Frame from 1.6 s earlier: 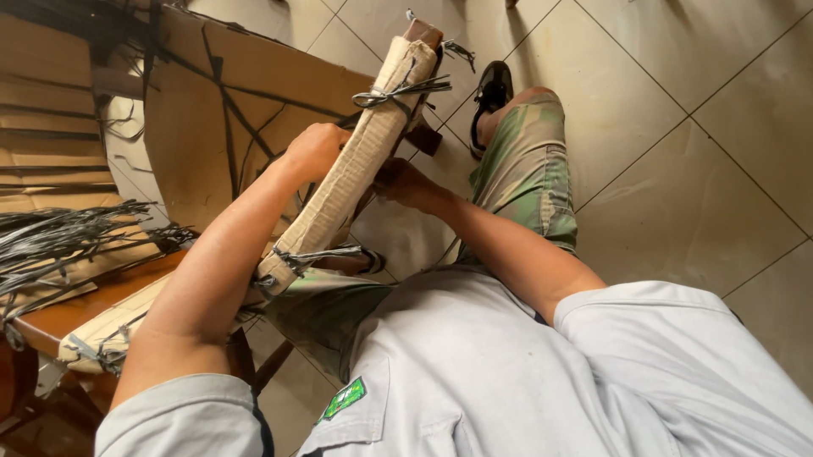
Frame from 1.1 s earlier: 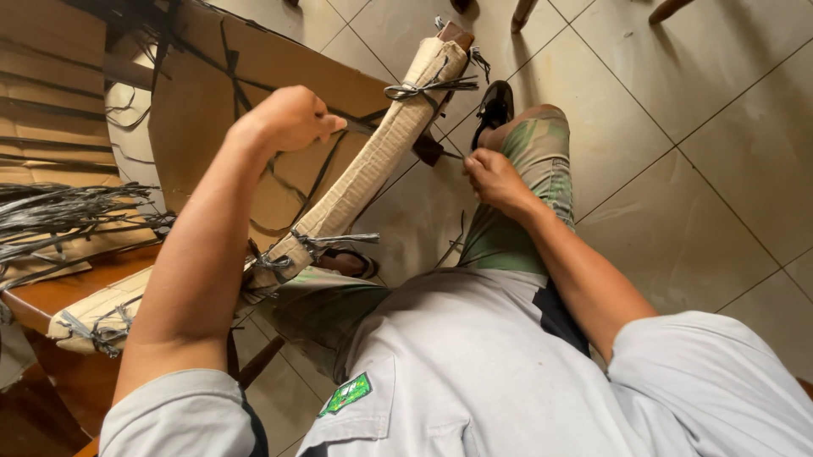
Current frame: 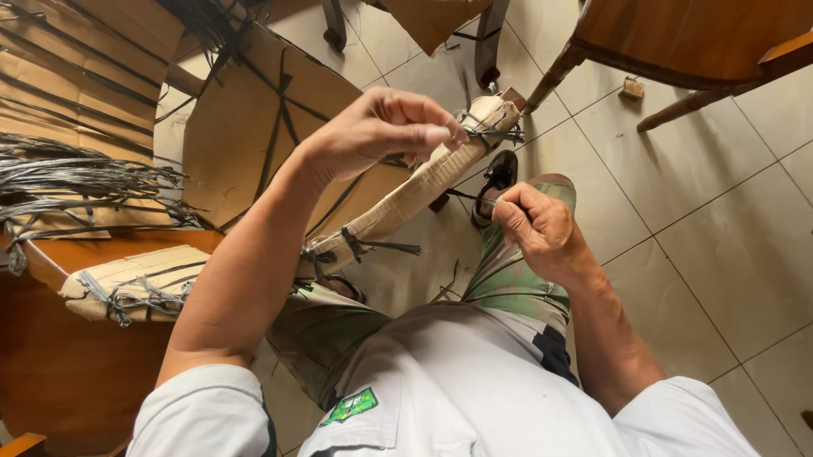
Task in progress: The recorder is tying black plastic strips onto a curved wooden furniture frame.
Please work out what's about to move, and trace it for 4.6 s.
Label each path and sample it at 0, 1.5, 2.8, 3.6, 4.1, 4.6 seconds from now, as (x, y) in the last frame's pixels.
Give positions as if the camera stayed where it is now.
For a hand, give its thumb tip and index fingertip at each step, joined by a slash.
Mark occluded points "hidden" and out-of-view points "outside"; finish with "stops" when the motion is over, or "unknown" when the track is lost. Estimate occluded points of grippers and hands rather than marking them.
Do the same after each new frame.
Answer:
black plastic strip: (465, 190) (480, 143) (477, 131) (475, 125) (471, 129) (471, 135)
left hand: (442, 140)/(457, 137) (474, 141)/(475, 139) (483, 126)/(479, 134) (487, 113)/(471, 128) (489, 105)/(477, 123) (488, 111)/(485, 82)
right hand: (499, 209)/(497, 220) (478, 150)/(486, 155) (488, 131)/(488, 128) (471, 140)/(480, 144) (476, 135)/(481, 124) (473, 143)/(471, 147)

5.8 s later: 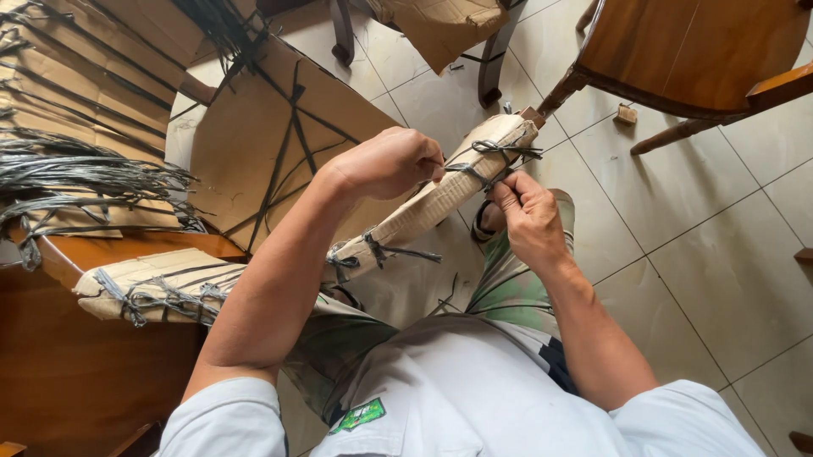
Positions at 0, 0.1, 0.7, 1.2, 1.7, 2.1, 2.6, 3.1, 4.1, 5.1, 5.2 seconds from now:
black plastic strip: (473, 175) (473, 175) (471, 170) (477, 182) (502, 207) (510, 199) (499, 199) (486, 192) (477, 186) (501, 183) (502, 184)
left hand: (436, 173)/(434, 182) (437, 175)/(432, 185) (442, 172)/(440, 179) (445, 164)/(442, 168) (491, 176)/(487, 186) (503, 217)/(504, 202) (492, 190)/(502, 166) (484, 166)/(493, 142) (470, 159)/(461, 177) (491, 194)/(499, 191) (491, 186)/(493, 191)
right hand: (496, 184)/(489, 199) (496, 184)/(489, 202) (470, 136)/(466, 156) (529, 200)/(517, 215) (546, 217)/(535, 229) (527, 191)/(523, 202) (543, 196)/(537, 210) (500, 207)/(494, 218) (498, 203)/(493, 218) (505, 187)/(510, 183) (498, 195)/(511, 180)

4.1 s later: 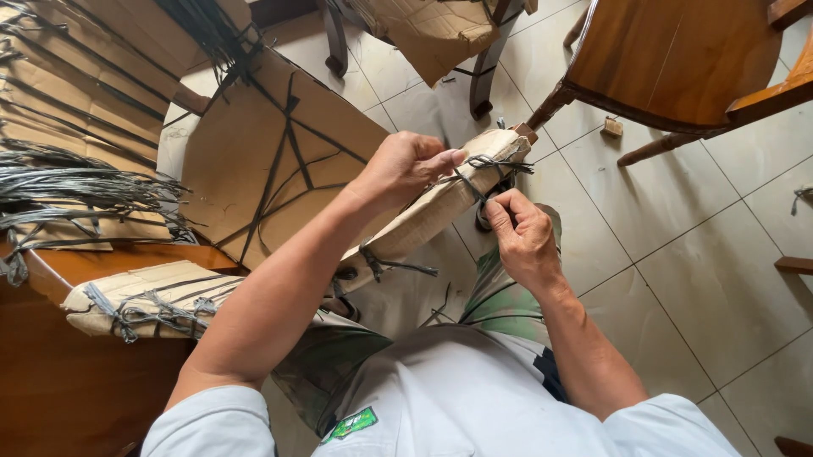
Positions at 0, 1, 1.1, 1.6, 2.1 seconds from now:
black plastic strip: (469, 185) (493, 182) (494, 183) (481, 185) (469, 193)
left hand: (462, 157)/(453, 176) (483, 193)/(491, 190) (484, 185)/(485, 190) (478, 178)/(481, 184) (454, 187)/(463, 182)
right hand: (490, 202)/(485, 217) (497, 185)/(502, 181) (490, 194)/(503, 179) (498, 176)/(484, 209) (480, 202)/(474, 217)

